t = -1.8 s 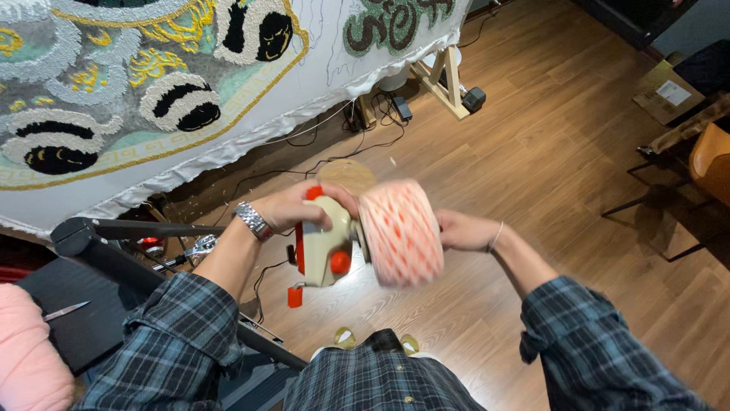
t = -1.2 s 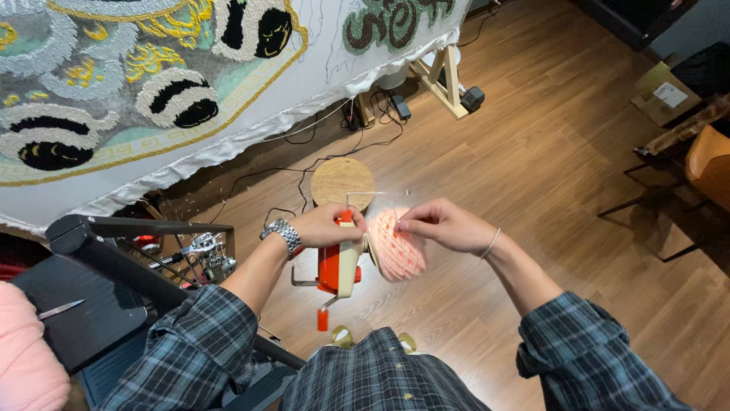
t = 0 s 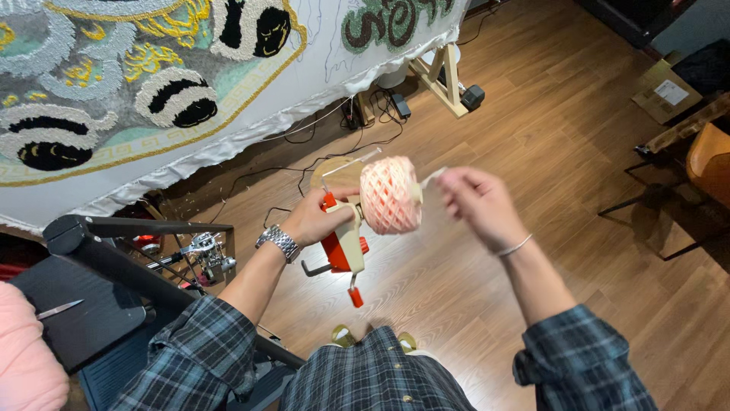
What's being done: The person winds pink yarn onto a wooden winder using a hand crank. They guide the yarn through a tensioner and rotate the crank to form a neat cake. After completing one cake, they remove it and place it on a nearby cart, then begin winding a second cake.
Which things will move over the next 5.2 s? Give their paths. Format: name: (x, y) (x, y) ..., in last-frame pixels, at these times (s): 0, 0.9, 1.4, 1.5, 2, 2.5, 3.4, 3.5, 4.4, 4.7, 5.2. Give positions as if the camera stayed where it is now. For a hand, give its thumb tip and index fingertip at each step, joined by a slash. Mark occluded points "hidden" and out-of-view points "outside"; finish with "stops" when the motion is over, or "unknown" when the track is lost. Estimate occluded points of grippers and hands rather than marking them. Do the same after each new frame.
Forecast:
cream and red yarn winder: (343, 237) (340, 220) (338, 233) (341, 246) (343, 232) (349, 259) (356, 247) (356, 245) (351, 239) stops
large pink yarn cake: (390, 195) (371, 169) (400, 199) (408, 226) (392, 196) (419, 256) (405, 205) (405, 202) (401, 190) (399, 190) (404, 196)
left hand: (350, 213)/(361, 196) (351, 194)/(342, 172) (351, 207)/(368, 185) (359, 228)/(377, 204) (347, 201)/(361, 191) (358, 254)/(376, 234) (351, 222)/(368, 218) (351, 221)/(368, 217) (345, 216)/(362, 209) (345, 215)/(361, 208) (351, 218)/(366, 210)
right hand: (449, 182)/(440, 183) (408, 218)/(401, 218) (419, 238)/(409, 236) (430, 217)/(418, 208) (394, 256)/(390, 268) (429, 224)/(424, 226) (436, 195)/(433, 191) (437, 195)/(435, 190) (432, 202)/(430, 194) (430, 199)/(429, 195) (435, 206)/(430, 207)

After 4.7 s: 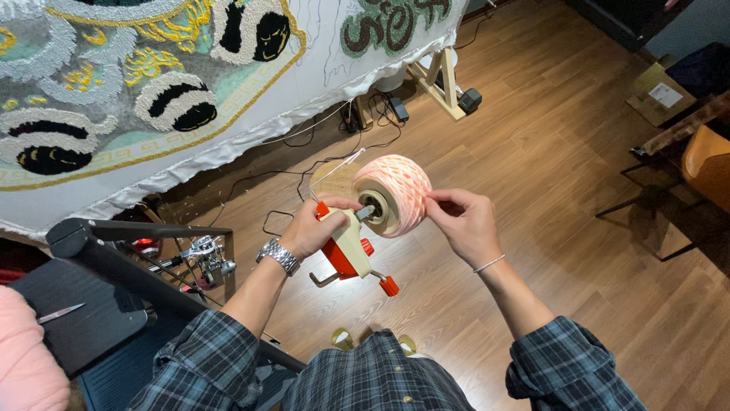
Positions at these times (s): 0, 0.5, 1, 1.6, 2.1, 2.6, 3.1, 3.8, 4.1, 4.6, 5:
cream and red yarn winder: (349, 242) (351, 243) (350, 241) (350, 243) (348, 244) (342, 249) (316, 256) (321, 231) (323, 222) (330, 220) (334, 219)
large pink yarn cake: (397, 193) (402, 199) (400, 195) (400, 199) (398, 200) (397, 208) (389, 242) (386, 245) (385, 246) (389, 257) (391, 262)
left hand: (343, 217)/(359, 211) (350, 220)/(364, 212) (351, 220)/(360, 209) (357, 222)/(362, 208) (357, 223)/(362, 210) (343, 224)/(354, 221) (324, 227)/(354, 225) (333, 208)/(353, 202) (334, 200)/(350, 188) (336, 207)/(348, 188) (341, 206)/(353, 184)
right hand: (428, 202)/(427, 197) (433, 208)/(428, 209) (429, 204)/(427, 209) (434, 199)/(427, 208) (432, 204)/(432, 206) (431, 203)/(429, 195) (425, 283)/(390, 192) (415, 265)/(390, 200) (412, 264)/(390, 205) (408, 282)/(396, 213) (413, 286)/(394, 221)

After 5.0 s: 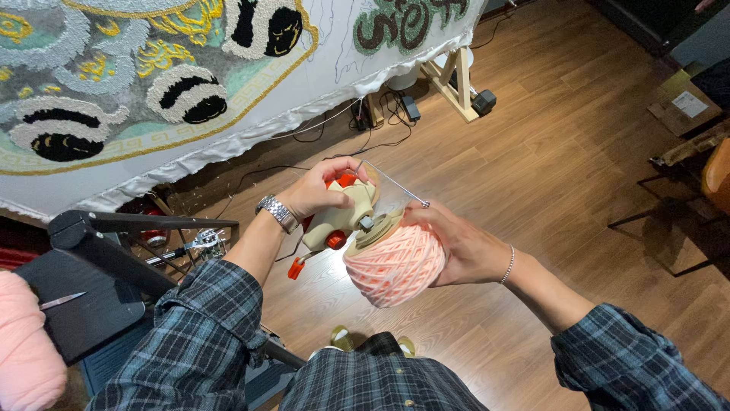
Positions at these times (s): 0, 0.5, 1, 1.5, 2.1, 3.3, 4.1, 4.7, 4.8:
cream and red yarn winder: (341, 217) (340, 220) (344, 228) (339, 241) (347, 247) (323, 255) (307, 302) (158, 317) (126, 324)
large pink yarn cake: (396, 264) (389, 269) (401, 269) (406, 230) (420, 227) (448, 225) (328, 230) (188, 242) (182, 239)
left hand: (349, 204)/(362, 183) (343, 205)/(352, 181) (350, 211)/(359, 190) (344, 201)/(355, 192) (341, 208)/(354, 205) (296, 238)/(308, 230) (271, 287)/(305, 237) (98, 327)/(126, 293) (64, 336)/(84, 294)
right hand: (417, 288)/(401, 222) (417, 288)/(393, 232) (430, 307)/(406, 215) (434, 253)/(402, 195) (446, 237)/(407, 206) (453, 224)/(428, 207) (341, 217)/(330, 220) (233, 217)/(236, 222) (229, 214)/(233, 218)

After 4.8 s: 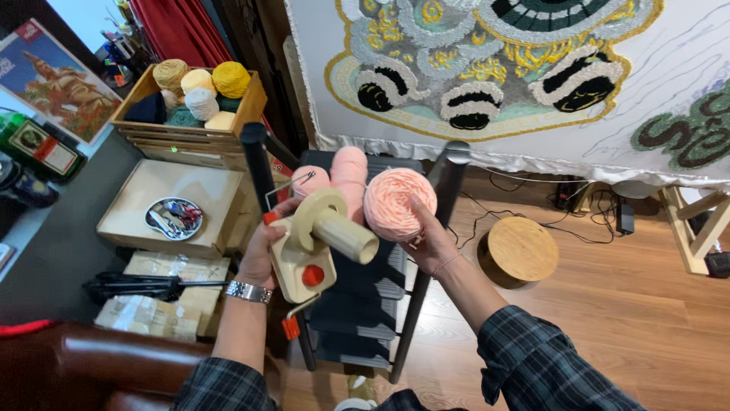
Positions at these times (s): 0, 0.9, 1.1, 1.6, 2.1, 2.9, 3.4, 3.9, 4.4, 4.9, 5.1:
cream and red yarn winder: (314, 245) (286, 234) (281, 232) (269, 231) (253, 234) (252, 239) (311, 250) (380, 262) (465, 289) (548, 320) (557, 322)
large pink yarn cake: (399, 204) (355, 183) (350, 181) (343, 178) (336, 168) stops
long pink yarn skein: (349, 180) (349, 180) (349, 180) (349, 180) (349, 180) (316, 167) (364, 199) (434, 217) (537, 251) (638, 281) (660, 287)
left hand: (280, 231)/(297, 207) (266, 206)/(269, 198) (263, 204)/(267, 196) (252, 202)/(257, 196) (230, 211)/(239, 195) (226, 215)/(244, 193) (292, 208)/(334, 190) (361, 222)/(402, 204) (454, 246)/(486, 230) (546, 278)/(566, 255) (560, 283)/(581, 263)
right hand: (415, 201)/(406, 205) (367, 195)/(376, 174) (361, 176)/(363, 166) (354, 163)/(353, 159) (348, 108)/(356, 109) (305, 177)/(329, 155) (399, 219)/(379, 191) (473, 248)/(458, 203) (562, 277)/(555, 239) (634, 288)/(623, 270) (642, 293)/(638, 283)

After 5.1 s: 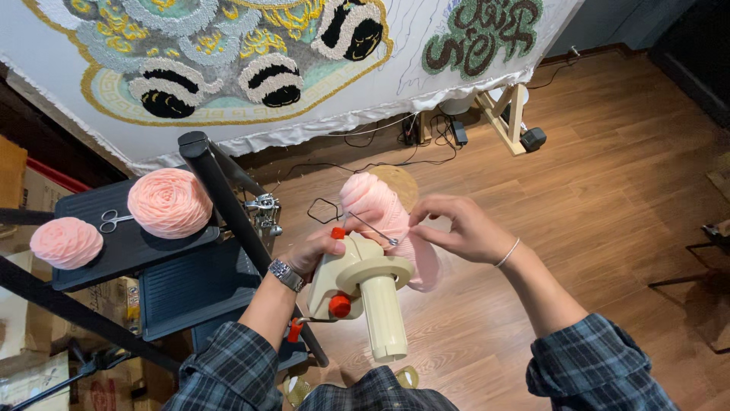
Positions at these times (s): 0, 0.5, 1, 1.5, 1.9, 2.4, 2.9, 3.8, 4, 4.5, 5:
cream and red yarn winder: (360, 285) (370, 276) (381, 261) (358, 249) (355, 233) (358, 202) (356, 193) (350, 193) (350, 194) (349, 198) (348, 200)
long pink yarn skein: (389, 228) (400, 232) (410, 213) (394, 322) stops
left hand: (340, 250)/(380, 218) (357, 243)/(391, 220) (390, 232)/(404, 208) (368, 223)/(364, 224) (365, 203)/(359, 212) (368, 169)/(362, 182) (366, 163)/(363, 172) (369, 163)/(359, 171) (370, 165)/(357, 172) (371, 170)/(360, 174) (372, 172)/(361, 177)
right hand: (415, 232)/(412, 223) (429, 239)/(423, 230) (464, 194)/(459, 199) (456, 186)/(454, 191) (453, 183)/(443, 172) (443, 170)/(434, 177) (438, 173)/(430, 172) (429, 182)/(424, 184) (429, 188)/(426, 190) (427, 194)/(423, 196) (426, 200)/(420, 195)

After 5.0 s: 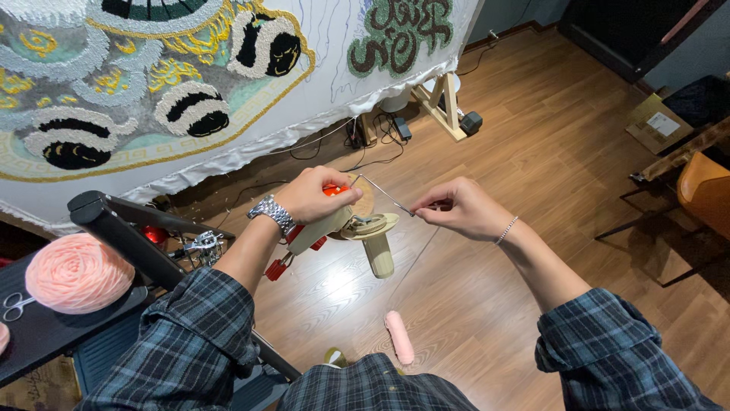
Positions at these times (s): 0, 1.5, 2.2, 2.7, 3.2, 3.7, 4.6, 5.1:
right hand: (419, 214)/(411, 210) (423, 219)/(415, 213) (427, 214)/(413, 207) (430, 218)/(419, 211) (430, 215)/(421, 210) (428, 215)/(419, 210) (428, 213)/(417, 197) (417, 209)/(407, 189)

